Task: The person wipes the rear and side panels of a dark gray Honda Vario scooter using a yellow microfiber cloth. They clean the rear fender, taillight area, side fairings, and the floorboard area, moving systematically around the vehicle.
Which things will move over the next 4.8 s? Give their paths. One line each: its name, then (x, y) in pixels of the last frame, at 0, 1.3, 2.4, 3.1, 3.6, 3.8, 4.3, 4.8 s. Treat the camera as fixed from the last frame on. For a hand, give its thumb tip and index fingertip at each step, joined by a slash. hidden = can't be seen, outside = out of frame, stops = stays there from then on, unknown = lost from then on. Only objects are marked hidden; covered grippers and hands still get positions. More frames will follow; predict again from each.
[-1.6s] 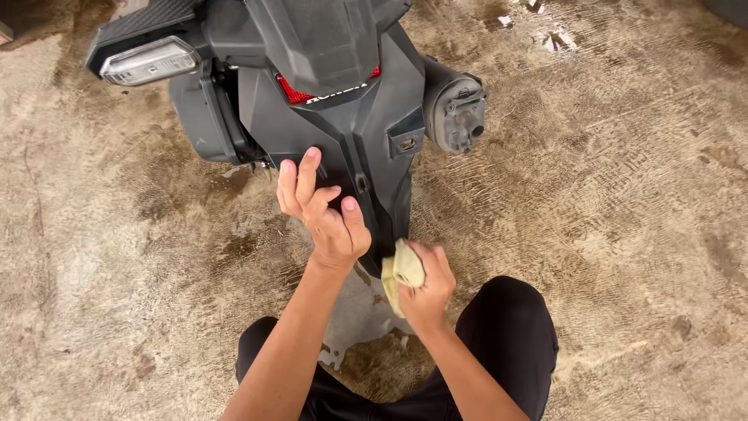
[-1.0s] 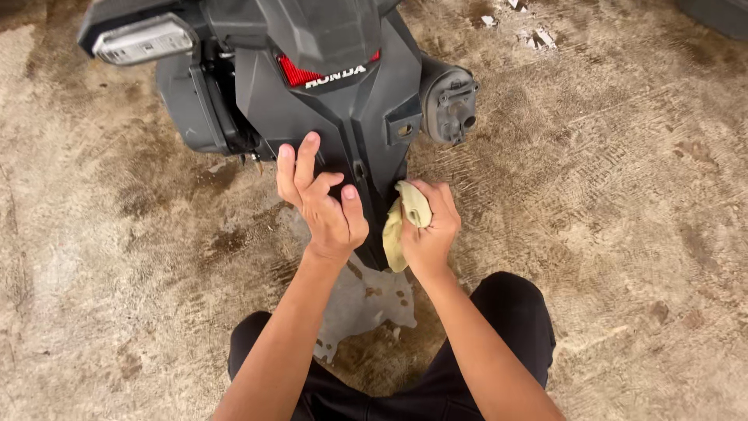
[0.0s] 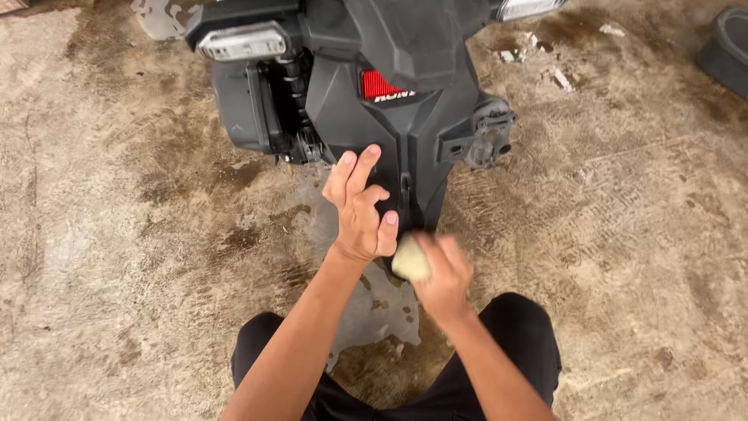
yellow microfiber cloth: (409, 258) (423, 225) (393, 264) (418, 298) (414, 287) (417, 281) (408, 248) (390, 244)
left hand: (388, 208)/(381, 191) (363, 196)/(373, 197) (319, 230)/(314, 224) (425, 298)/(414, 259) (419, 280)/(406, 243) (419, 279)/(411, 237) (386, 225)/(363, 224) (379, 221)/(375, 233)
right hand: (401, 244)/(413, 227) (423, 213)/(428, 189) (460, 233)/(439, 224) (429, 267)/(436, 262) (422, 235)/(418, 240) (420, 221)/(413, 222) (388, 176)/(401, 179) (375, 167)/(385, 167)

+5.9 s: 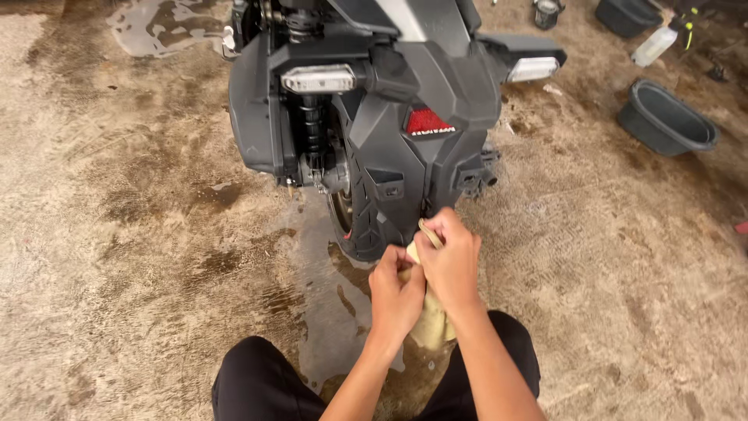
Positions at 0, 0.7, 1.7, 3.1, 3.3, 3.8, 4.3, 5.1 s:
yellow microfiber cloth: (428, 292) (442, 274) (477, 232) (449, 259) (441, 254) (444, 209) (427, 235) (434, 198)
left hand: (420, 259)/(417, 259) (430, 228)/(426, 232) (440, 194)/(457, 207) (421, 213)/(441, 237) (416, 214)/(429, 243) (444, 173)/(423, 187) (417, 166)/(408, 199) (434, 156)/(411, 134)
right hand: (422, 223)/(430, 220) (436, 219)/(441, 219) (456, 178)/(459, 175) (431, 189)/(435, 186) (434, 184)/(446, 186) (454, 157)/(461, 154) (425, 188)/(420, 143) (432, 172)/(429, 128)

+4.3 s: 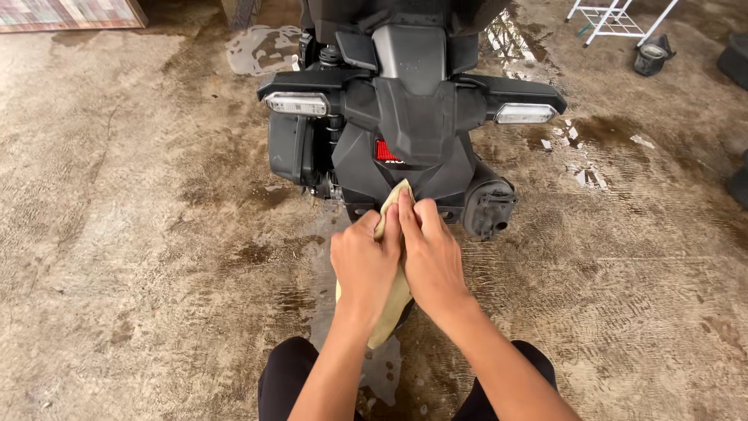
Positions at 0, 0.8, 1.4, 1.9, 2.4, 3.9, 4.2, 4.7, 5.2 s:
yellow microfiber cloth: (393, 267) (393, 230) (408, 248) (373, 243) (377, 237) (400, 261) (399, 297) (423, 287) (414, 274)
left hand: (391, 198)/(381, 228) (387, 190)/(367, 167) (404, 203)/(401, 176) (363, 208)/(367, 180) (367, 206)/(370, 181) (389, 263)/(396, 242) (399, 271)/(398, 251) (409, 276)/(406, 252) (406, 265)/(405, 237)
right hand: (402, 221)/(399, 177) (406, 206)/(400, 164) (417, 223)/(417, 180) (392, 223)/(388, 180) (396, 218)/(387, 171) (407, 268)/(407, 233) (396, 273)/(400, 245) (414, 247)/(426, 231) (412, 233)/(418, 232)

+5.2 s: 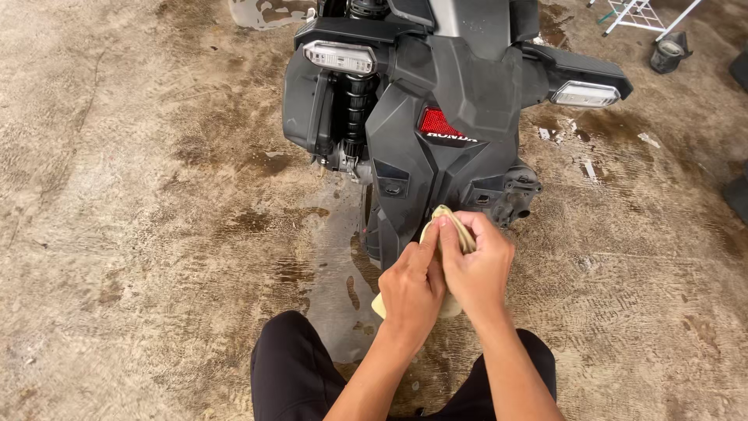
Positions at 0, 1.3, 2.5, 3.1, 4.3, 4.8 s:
yellow microfiber cloth: (442, 260) (445, 264) (471, 242) (475, 215) (472, 259) (478, 207)
left hand: (433, 250)/(436, 220) (425, 238)/(427, 210) (460, 209)/(463, 177) (482, 172)/(446, 187) (482, 221)/(453, 231) (467, 165)/(435, 199)
right hand: (444, 216)/(449, 216) (425, 203)/(436, 210) (488, 181)/(496, 194) (499, 172)/(507, 171) (478, 217)/(473, 229) (476, 159)/(486, 170)

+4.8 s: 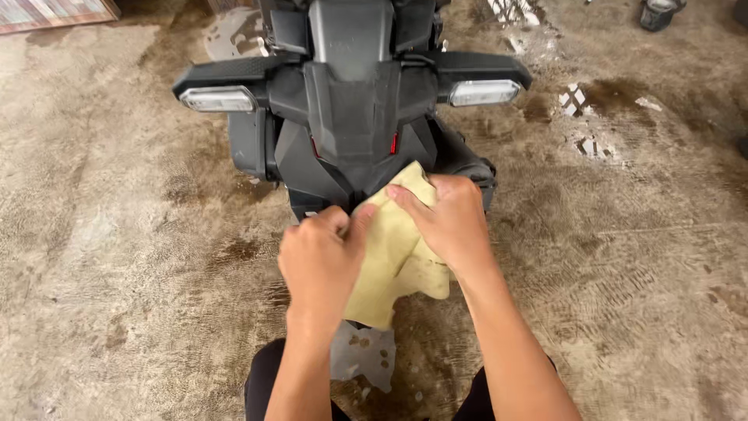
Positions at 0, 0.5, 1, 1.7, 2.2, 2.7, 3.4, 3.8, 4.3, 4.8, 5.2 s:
yellow microfiber cloth: (394, 248) (386, 253) (409, 234) (408, 250) (401, 298) (374, 285) (380, 278) (350, 255) (342, 243) (360, 158) outside
left hand: (370, 209)/(345, 249) (364, 216)/(340, 245) (390, 203)/(361, 232) (379, 230)/(354, 262) (385, 291)/(358, 288) (361, 260)/(340, 285) (358, 249)/(337, 278) (332, 211)/(308, 238) (329, 197)/(300, 219) (341, 73)/(307, 99) outside
right hand: (387, 198)/(404, 204) (395, 200)/(415, 209) (413, 173)/(430, 182) (422, 199)/(417, 211) (427, 253)/(431, 258) (400, 246)/(403, 245) (388, 236)/(413, 252) (358, 200)/(382, 211) (355, 188)/(378, 198) (409, 84)/(443, 79) (272, 29)/outside

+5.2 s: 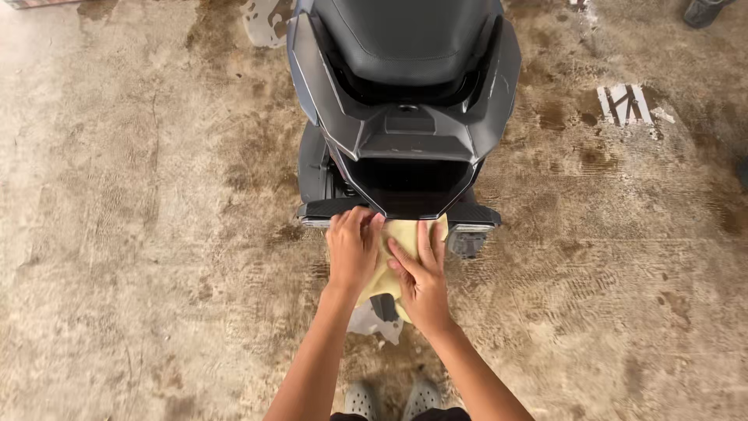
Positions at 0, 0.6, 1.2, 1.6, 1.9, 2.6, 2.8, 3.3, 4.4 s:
yellow microfiber cloth: (394, 260) (370, 219) (320, 195) (378, 229) (340, 211) (487, 226) (484, 195) (512, 188) (412, 150)
left hand: (380, 214)/(375, 215) (356, 203)/(333, 194) (313, 187)/(317, 171) (364, 213)/(370, 192) (333, 198)/(333, 180) (468, 205)/(458, 207) (480, 186)/(467, 180) (487, 199)/(470, 186) (371, 112)/(369, 105)
right hand: (387, 263)/(387, 239) (396, 217)/(418, 201) (341, 190)/(342, 160) (396, 212)/(402, 207) (355, 188)/(363, 190) (492, 194)/(484, 175) (491, 184)/(487, 179) (542, 168)/(532, 145) (412, 193)/(429, 136)

